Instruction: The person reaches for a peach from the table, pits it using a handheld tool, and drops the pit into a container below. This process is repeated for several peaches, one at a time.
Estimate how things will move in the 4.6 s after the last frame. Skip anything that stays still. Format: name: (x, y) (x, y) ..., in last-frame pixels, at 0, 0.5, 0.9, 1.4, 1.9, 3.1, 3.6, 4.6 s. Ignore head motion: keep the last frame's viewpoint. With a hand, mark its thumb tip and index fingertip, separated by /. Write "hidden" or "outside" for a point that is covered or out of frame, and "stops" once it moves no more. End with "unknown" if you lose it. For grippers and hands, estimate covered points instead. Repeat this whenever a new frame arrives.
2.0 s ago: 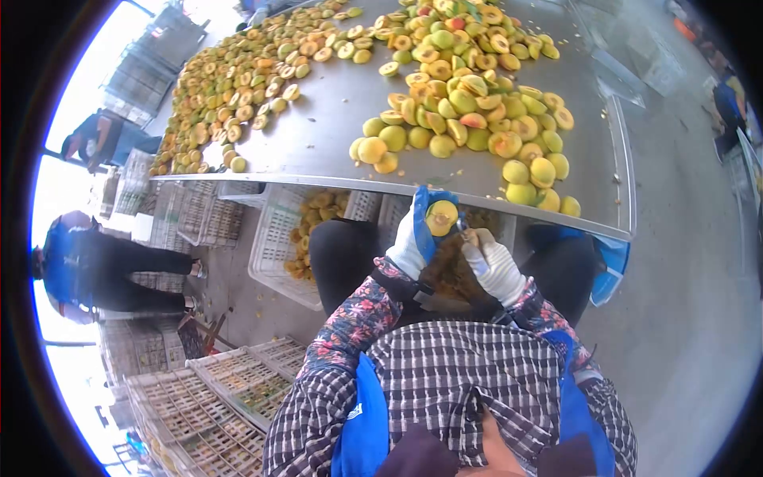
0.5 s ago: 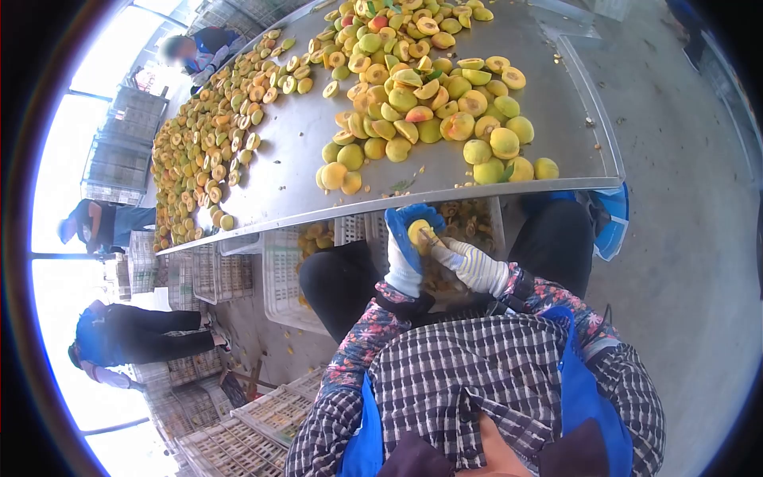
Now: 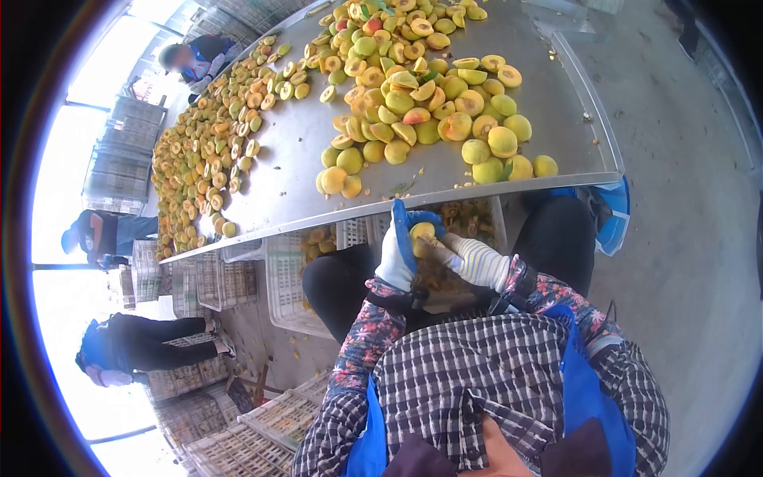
metal pitting tool: (432, 242) (435, 245) (441, 239) (448, 236) (430, 226) (437, 240) (433, 242) (436, 248)
yellow-green peach half: (422, 235) (429, 231) (322, 233) hidden hidden hidden hidden hidden
yellow-orange peach half: (333, 180) (333, 180) (333, 180) (336, 174) (364, 208) (430, 229) (430, 229) (428, 235)
left hand: (404, 204)/(434, 221) (410, 205)/(432, 214) (303, 215)/(314, 210) (347, 180)/(331, 164) (348, 195)/(364, 181) (412, 222)/(424, 214) (408, 210)/(427, 212) (408, 209)/(427, 215)
right hand: (434, 251)/(432, 250) (445, 238)/(440, 263) (448, 250)/(447, 251) (462, 255)/(454, 232) (439, 246)/(441, 227) (435, 251)/(431, 245) (437, 248)/(429, 240) (436, 260)/(427, 258)

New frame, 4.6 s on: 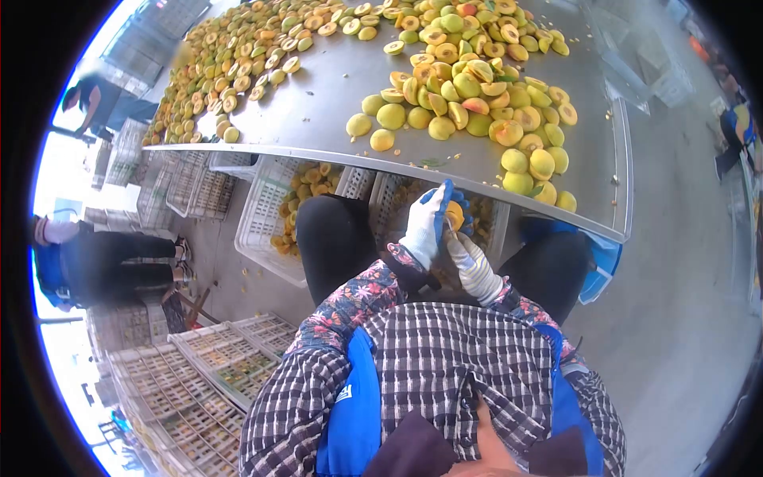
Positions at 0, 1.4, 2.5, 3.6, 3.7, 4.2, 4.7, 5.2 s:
metal pitting tool: (452, 231) (450, 224) (463, 223) (454, 224) (456, 224) (468, 207) (468, 213) (459, 224)
small yellow-orange peach half: (381, 141) (391, 127) (458, 208) hidden hidden hidden hidden hidden
yellow peach half: (359, 125) (359, 125) (359, 125) (366, 122) (366, 122) (426, 182) (461, 201) (453, 214)
left hand: (444, 184)/(456, 197) (387, 118)/(397, 115) (451, 179)/(468, 198) (371, 133)/(358, 111) (371, 132)/(358, 112) (410, 150)/(435, 154) (447, 180)/(460, 182) (450, 176)/(470, 196)
right hand: (450, 242)/(438, 237) (454, 241)/(458, 234) (471, 223)/(457, 242) (455, 234)/(455, 243) (458, 235)/(458, 243) (467, 227)/(464, 224) (464, 232)/(472, 226) (459, 240)/(469, 228)

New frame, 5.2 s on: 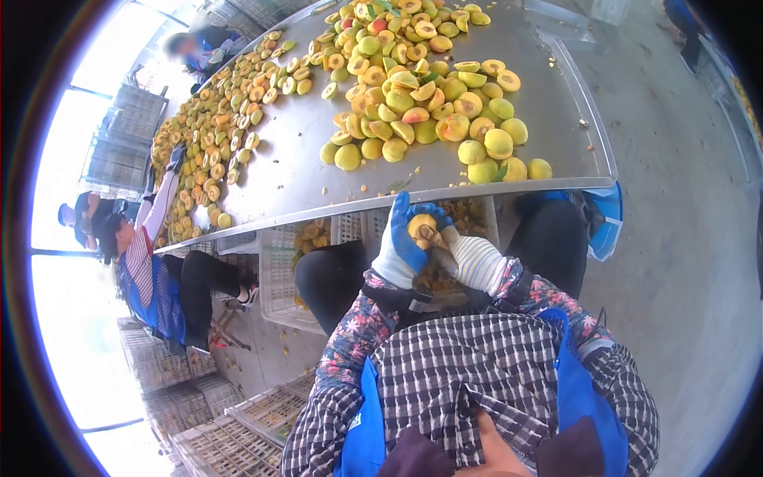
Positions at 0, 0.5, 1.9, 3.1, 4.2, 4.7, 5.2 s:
metal pitting tool: (433, 236) (427, 243) (448, 248) (430, 226) (435, 250) (435, 232) (452, 233)
large yellow-green peach half: (348, 157) (348, 157) (348, 157) (417, 223) (431, 236) (416, 230) (400, 236)
left hand: (403, 196)/(430, 207) (411, 196)/(429, 215) (290, 194)/(281, 188) (422, 232)/(411, 206) (421, 214)/(434, 217) (409, 210)/(418, 205) (384, 213)/(394, 205)
right hand: (436, 251)/(445, 236) (428, 257)/(427, 249) (455, 263)/(453, 241) (434, 247)/(443, 232) (429, 255)/(427, 261) (441, 240)/(440, 253) (450, 247)/(459, 235)

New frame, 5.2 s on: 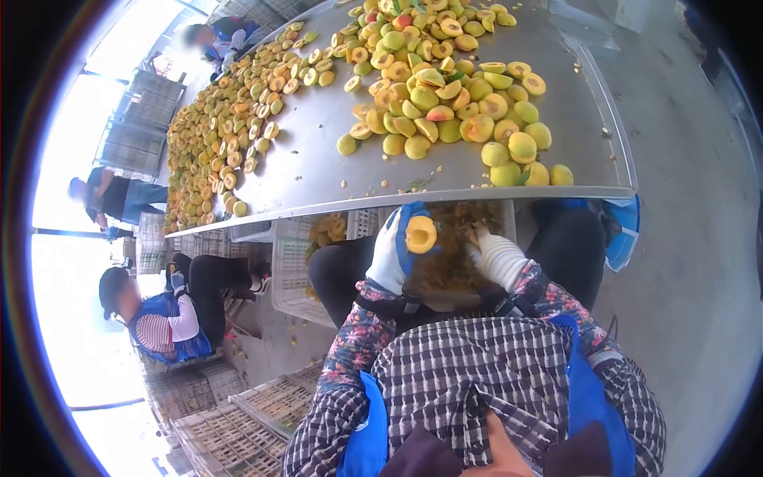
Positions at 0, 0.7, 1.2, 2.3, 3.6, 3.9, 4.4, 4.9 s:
metal pitting tool: (471, 235) (465, 249) (456, 243) (453, 239) (458, 252) (461, 253) (455, 225) (461, 232)
green peach half: (347, 144) (348, 138) (352, 163) (447, 228) hidden hidden hidden hidden
orange peach half: (361, 130) (361, 130) (361, 130) (361, 130) (361, 130) (359, 139) (409, 199) (453, 225)
left hand: (406, 211)/(416, 204) (354, 145)/(339, 130) (336, 166)/(354, 145) (429, 199)/(448, 212) (325, 158)/(320, 159) (371, 142)/(355, 142) (404, 190)/(413, 183) (426, 200)/(454, 204)
right hand: (469, 248)/(478, 237) (462, 259)/(473, 247) (456, 256)/(466, 245) (449, 249)/(451, 239) (457, 264)/(469, 257) (460, 265)/(471, 255) (457, 245)/(461, 239) (462, 244)/(476, 235)

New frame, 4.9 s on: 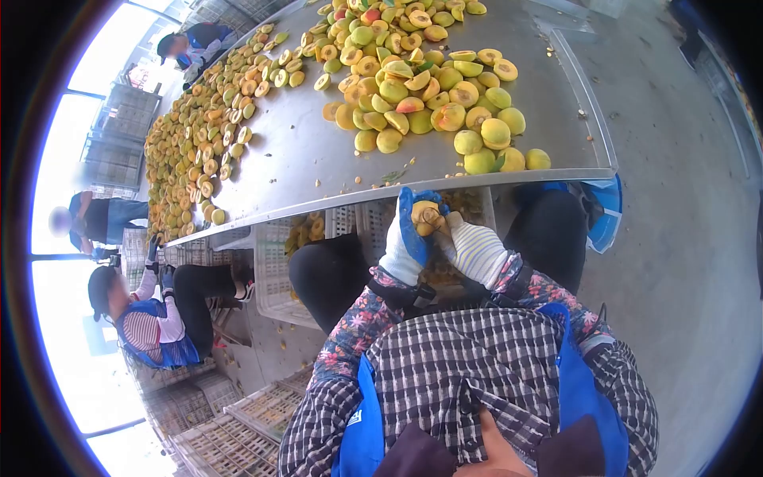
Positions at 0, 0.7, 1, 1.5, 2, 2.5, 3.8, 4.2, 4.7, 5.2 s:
metal pitting tool: (436, 223) (441, 218) (436, 224) (434, 230) (438, 226) (428, 231) (426, 232) (442, 244) (443, 243) (428, 215)
orange peach half: (424, 216) (424, 217) (423, 218) (424, 223) (432, 212) (423, 220) (384, 225) hidden hidden hidden
yellow-green peach half: (389, 141) (389, 141) (389, 141) (389, 141) (389, 141) (389, 141) (389, 141) (389, 141) (390, 167) (392, 203)
left hand: (399, 193)/(428, 195) (435, 226)/(427, 205) (431, 224)/(427, 203) (419, 212)/(422, 206) (421, 204)/(427, 201) (405, 197)/(424, 205) (355, 193)/(380, 207) (287, 195)/(279, 190) (400, 140)/(381, 126) (361, 184)/(388, 173)
right hand: (438, 235)/(452, 224) (442, 230)/(456, 222) (437, 240)/(449, 227) (434, 247)/(446, 237) (434, 242)/(441, 233) (429, 242)/(425, 237) (440, 235)/(436, 260) (447, 260)/(450, 242) (448, 257)/(440, 232) (432, 233)/(437, 221)

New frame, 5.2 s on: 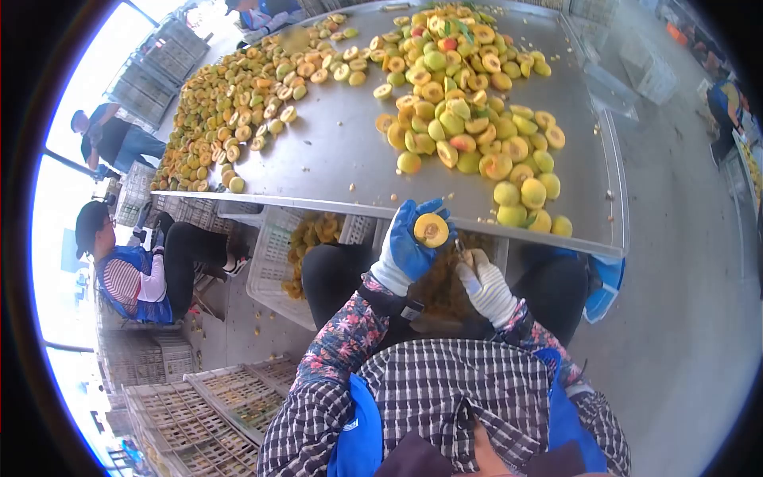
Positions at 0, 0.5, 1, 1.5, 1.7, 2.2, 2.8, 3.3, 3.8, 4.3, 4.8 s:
metal pitting tool: (460, 250) (453, 262) (457, 270) (458, 271) (458, 271) (459, 271) (459, 286) (454, 271) (460, 255) (458, 267) (456, 265)
yellow-green peach half: (430, 230) (449, 250) (450, 252) (450, 258) (453, 254) (403, 237) hidden hidden hidden hidden hidden
small yellow peach half: (409, 162) (409, 162) (409, 162) (409, 162) (409, 162) (409, 162) (408, 168) (408, 173) (448, 247) stops
left hand: (409, 204)/(436, 202) (428, 219)/(457, 232) (437, 225)/(457, 245) (432, 224)/(457, 250) (426, 219)/(455, 241) (381, 202)/(405, 214) (414, 163)/(392, 145) (406, 164)/(414, 159) (445, 234)/(459, 230) (456, 245)/(463, 245) (441, 231)/(458, 240)
right hand: (460, 268)/(466, 259) (452, 275)/(463, 265) (449, 281)/(450, 264) (446, 274)/(432, 289) (450, 264)/(444, 288) (457, 285)/(458, 278) (458, 295)/(463, 281) (454, 285)/(460, 269) (457, 271)/(465, 261) (454, 276)/(451, 268) (464, 265)/(456, 285)

